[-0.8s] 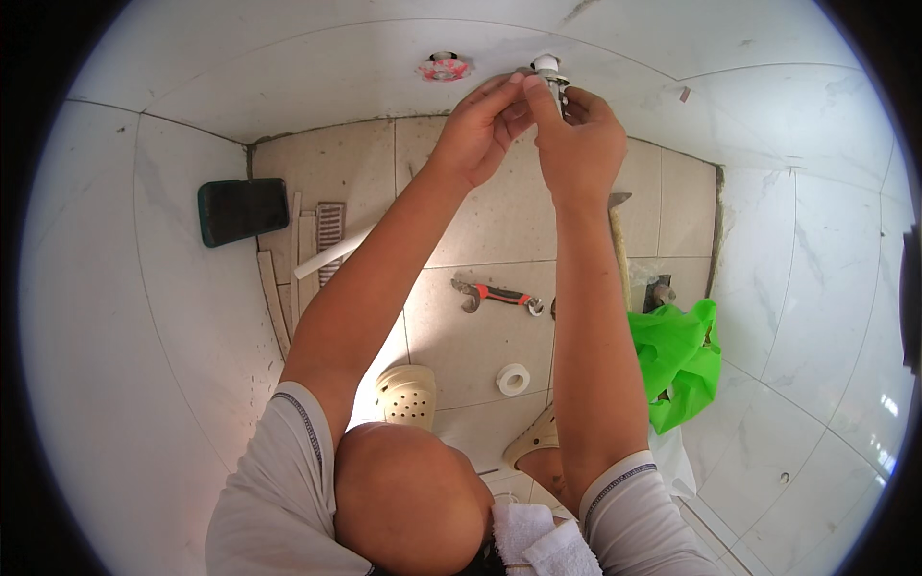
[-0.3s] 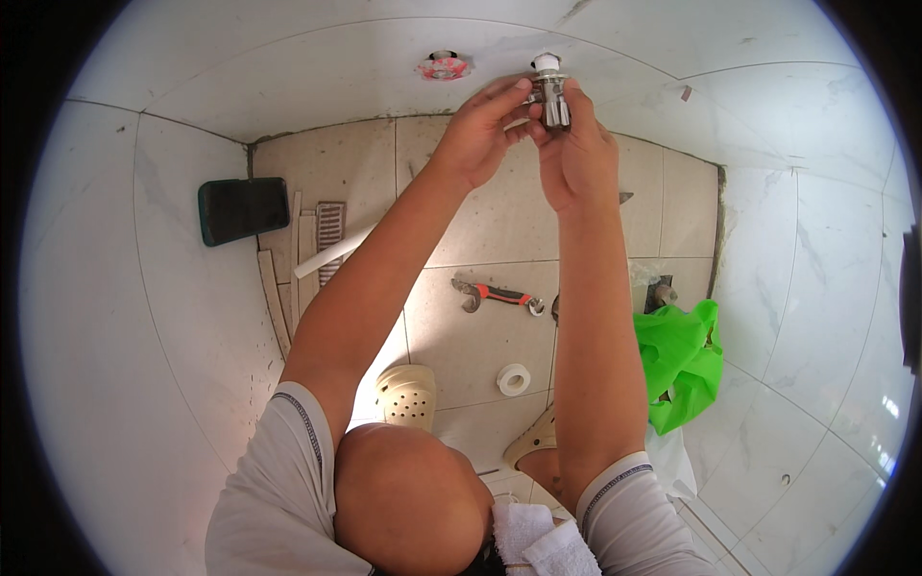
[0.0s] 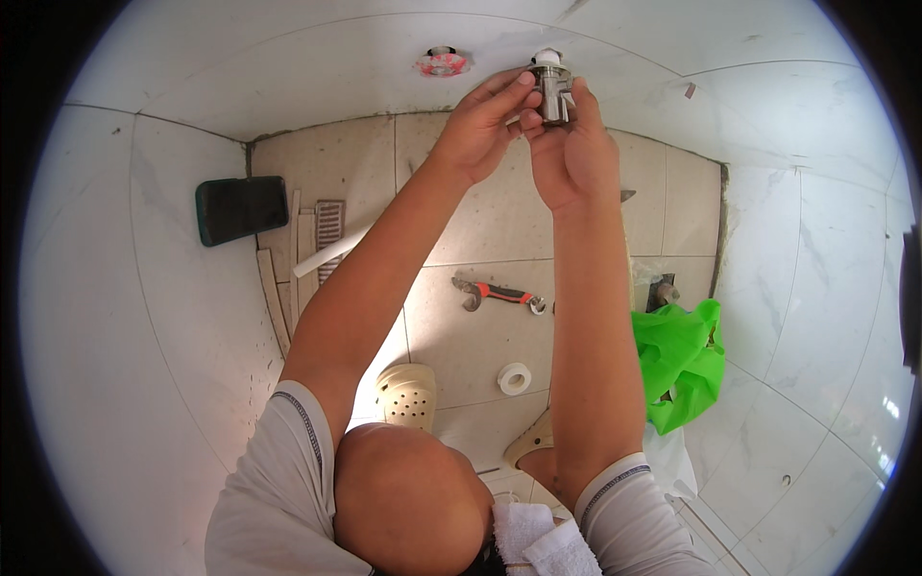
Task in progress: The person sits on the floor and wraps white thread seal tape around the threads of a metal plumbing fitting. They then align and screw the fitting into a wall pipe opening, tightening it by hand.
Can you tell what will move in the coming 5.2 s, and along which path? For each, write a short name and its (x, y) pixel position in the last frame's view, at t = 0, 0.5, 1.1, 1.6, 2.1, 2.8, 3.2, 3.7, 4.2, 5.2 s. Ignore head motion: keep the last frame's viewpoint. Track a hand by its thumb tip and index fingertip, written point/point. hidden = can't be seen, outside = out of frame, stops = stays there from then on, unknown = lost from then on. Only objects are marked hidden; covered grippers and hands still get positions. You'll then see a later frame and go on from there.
left hand: (519, 75)/(536, 76) (502, 68)/(519, 83) (515, 76)/(529, 98) (517, 78)/(541, 79) (497, 63)/(540, 77) (512, 72)/(545, 82) (519, 79)/(546, 83) (541, 80)/(537, 83) (475, 63)/(524, 86) (490, 93)/(521, 113)
right hand: (581, 83)/(550, 81) (581, 89)/(540, 80) (582, 85)/(536, 86) (522, 87)/(567, 100) (531, 80)/(561, 97) (574, 76)/(528, 100) (573, 66)/(533, 103) (595, 83)/(536, 92) (522, 75)/(581, 91) (578, 83)/(539, 80)

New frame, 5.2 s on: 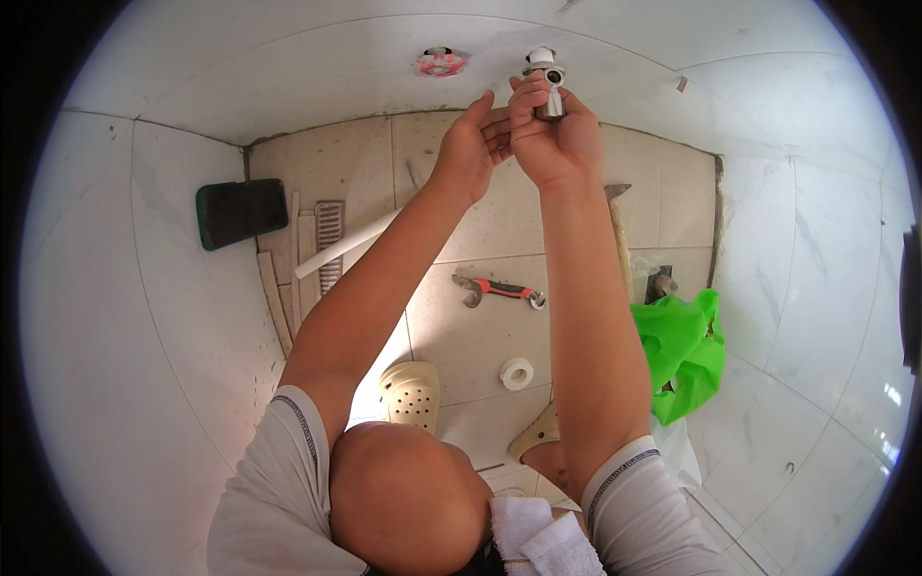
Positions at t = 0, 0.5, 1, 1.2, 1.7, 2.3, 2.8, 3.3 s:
left hand: (486, 91)/(517, 110) (492, 102)/(513, 121) (490, 102)/(510, 119) (495, 105)/(513, 122) (505, 110)/(523, 125) (494, 68)/(539, 83) (548, 91)/(532, 87) (536, 68)/(568, 88)
right hand: (572, 80)/(535, 78) (547, 65)/(568, 81) (540, 72)/(588, 86) (511, 73)/(583, 77) (579, 68)/(537, 76) (508, 72)/(577, 71) (570, 65)/(546, 77) (620, 103)/(593, 109)

